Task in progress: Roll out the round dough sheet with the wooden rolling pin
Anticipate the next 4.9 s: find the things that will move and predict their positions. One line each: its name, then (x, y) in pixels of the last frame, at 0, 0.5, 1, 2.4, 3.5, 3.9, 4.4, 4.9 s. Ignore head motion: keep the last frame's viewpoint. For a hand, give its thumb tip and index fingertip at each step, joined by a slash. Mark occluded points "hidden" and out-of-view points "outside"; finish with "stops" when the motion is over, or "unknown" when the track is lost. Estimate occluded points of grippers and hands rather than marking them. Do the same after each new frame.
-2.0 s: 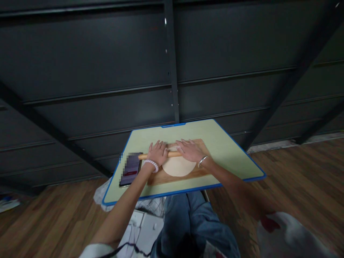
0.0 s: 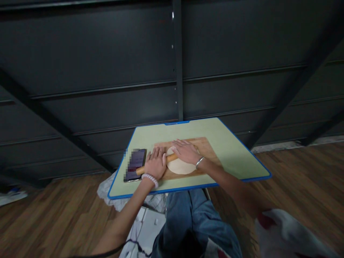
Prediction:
wooden rolling pin: (167, 159) (168, 159) (172, 167) (190, 159) (193, 159) (185, 166) (190, 161) (187, 155)
left hand: (165, 155)/(163, 149) (166, 154)/(165, 147) (170, 170)/(170, 159) (206, 154)/(207, 147) (205, 151)/(205, 142) (190, 161)/(190, 152) (184, 164)/(186, 153) (194, 159)/(193, 148)
right hand: (173, 149)/(172, 143) (174, 150)/(172, 146) (183, 170)/(178, 164) (204, 190)/(198, 175) (213, 188)/(203, 172) (209, 191)/(198, 175) (219, 171)/(212, 161) (200, 158)/(199, 147)

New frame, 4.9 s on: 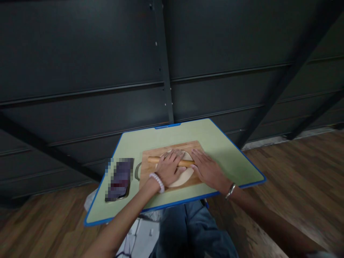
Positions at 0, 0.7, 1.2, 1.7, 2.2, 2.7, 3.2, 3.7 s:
wooden rolling pin: (178, 163) (180, 151) (181, 156) (180, 165) (176, 175) (169, 166) (164, 159) (165, 160)
left hand: (185, 167)/(184, 154) (183, 142)/(180, 137) (185, 150)/(180, 143) (183, 169)/(179, 161) (180, 184)/(176, 168) (172, 169)/(164, 158) (166, 162)/(159, 151) (168, 165)/(158, 150)
right hand: (192, 165)/(191, 153) (188, 138)/(187, 136) (192, 152)/(191, 145) (193, 171)/(187, 161) (187, 171)/(177, 164) (168, 158)/(161, 154) (157, 149)/(154, 147) (160, 151)/(159, 146)

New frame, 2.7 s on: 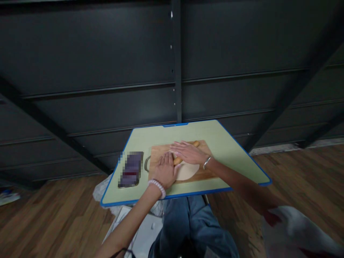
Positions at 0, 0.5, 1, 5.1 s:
wooden rolling pin: (176, 161) (172, 155) (173, 156) (210, 149)
left hand: (179, 164)/(172, 154) (173, 157)/(167, 147) (175, 160)/(166, 146) (153, 157)/(156, 150)
right hand: (176, 154)/(169, 150) (165, 145)/(163, 143) (168, 147)/(167, 143) (214, 162)/(211, 156)

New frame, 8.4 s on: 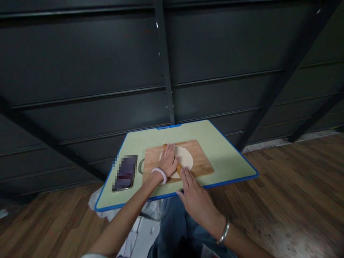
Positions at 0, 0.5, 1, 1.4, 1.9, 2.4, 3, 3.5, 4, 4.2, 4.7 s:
wooden rolling pin: (178, 167) (185, 164) (193, 162) (184, 165) (178, 168) (173, 173) (169, 177) (180, 169) (181, 160) (179, 152) (176, 147)
left hand: (177, 156)/(175, 147) (191, 149)/(191, 145) (202, 144)/(199, 139) (186, 153)/(188, 148) (171, 166)/(171, 157) (160, 177)/(164, 167) (157, 180)/(163, 168) (166, 175)/(167, 169) (172, 163)/(166, 152) (169, 146)/(164, 142) (166, 138)/(164, 136)
right hand: (181, 190)/(182, 171) (187, 186)/(187, 165) (202, 181)/(197, 165) (195, 182)/(188, 168) (203, 185)/(185, 170) (195, 188)/(185, 175) (191, 196)/(176, 182) (203, 170)/(189, 165) (185, 157)/(183, 150) (179, 141)/(179, 138) (177, 132)/(177, 133)

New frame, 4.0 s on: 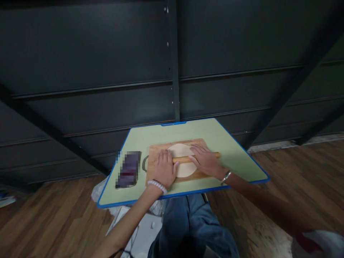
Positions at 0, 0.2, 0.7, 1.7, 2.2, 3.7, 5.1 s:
wooden rolling pin: (186, 159) (183, 150) (180, 146) (183, 156) (187, 166) (176, 150) (174, 161)
left hand: (177, 162)/(171, 150) (174, 144)/(169, 139) (170, 135)/(168, 133) (177, 159)/(173, 149) (183, 179)/(179, 164) (168, 150)/(166, 148) (177, 176)/(170, 164)
right hand: (190, 157)/(189, 149) (185, 139)/(184, 136) (182, 129)/(182, 130) (186, 150)/(182, 146) (192, 169)/(184, 161) unknown

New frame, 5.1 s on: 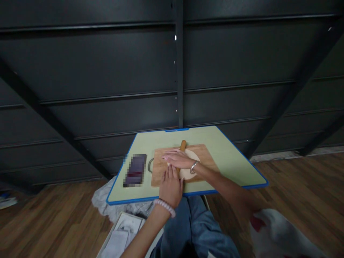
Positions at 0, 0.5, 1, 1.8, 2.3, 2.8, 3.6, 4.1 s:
wooden rolling pin: (178, 163) (169, 163) (173, 162) (180, 161) (172, 157) (164, 157) (169, 158) (176, 159)
left hand: (180, 178)/(174, 166) (168, 179)/(168, 166) (175, 181)/(177, 165) (186, 177)/(181, 162) (176, 167)/(169, 156) (168, 164)/(159, 154) (169, 168)/(166, 157) (188, 179)/(174, 160)
right hand: (166, 159)/(162, 159) (146, 158)/(146, 157) (161, 154)/(160, 148) (189, 154)/(184, 148) (169, 150)/(168, 145) (158, 148)/(158, 143) (166, 153)/(165, 148) (180, 154)/(177, 154)

